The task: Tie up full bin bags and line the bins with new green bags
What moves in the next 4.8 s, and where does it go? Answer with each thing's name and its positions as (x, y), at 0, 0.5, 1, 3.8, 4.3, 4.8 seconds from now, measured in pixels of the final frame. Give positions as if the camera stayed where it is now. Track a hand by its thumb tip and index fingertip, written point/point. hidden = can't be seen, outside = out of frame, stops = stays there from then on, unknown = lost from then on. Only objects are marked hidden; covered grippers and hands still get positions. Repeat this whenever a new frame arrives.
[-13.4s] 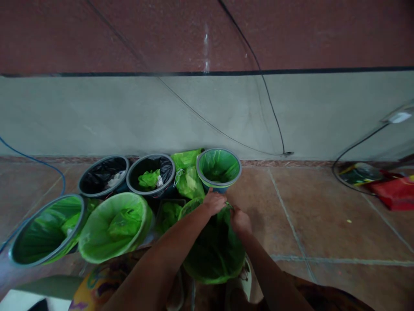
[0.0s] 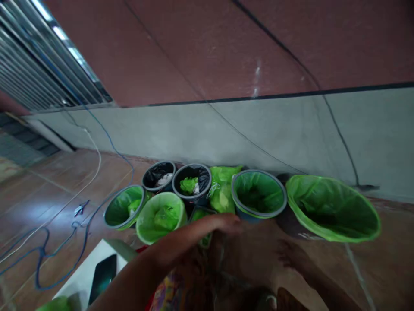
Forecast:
dark blue bin: (192, 186) (192, 186) (193, 185) (242, 257) stops
black bin bag with rubbish: (192, 181) (192, 181) (193, 183) (241, 255) stops
grey bin rim ring: (192, 181) (192, 181) (193, 182) (257, 186) stops
left hand: (243, 234)/(240, 231) (170, 231)/(172, 232) (175, 190)/(176, 193) (201, 192)/(196, 185) unknown
right hand: (277, 241)/(277, 242) (205, 213)/(206, 217) (201, 191)/(202, 195) (260, 203)/(263, 217) (267, 206)/(267, 207) (265, 208)/(269, 209)

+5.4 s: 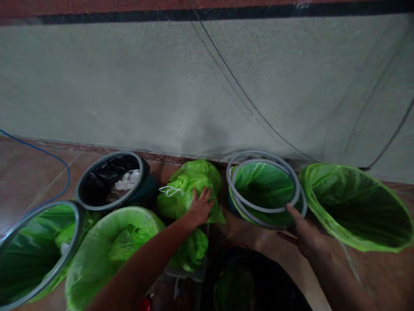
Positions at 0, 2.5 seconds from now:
brown bin with green liner: (353, 209) (344, 205)
blue bin with green liner: (267, 194) (252, 185)
grey bin rim ring: (263, 181) (250, 180)
left hand: (209, 211)/(214, 199) (218, 179)/(206, 178)
right hand: (284, 205)/(284, 209) (321, 218)/(319, 215)

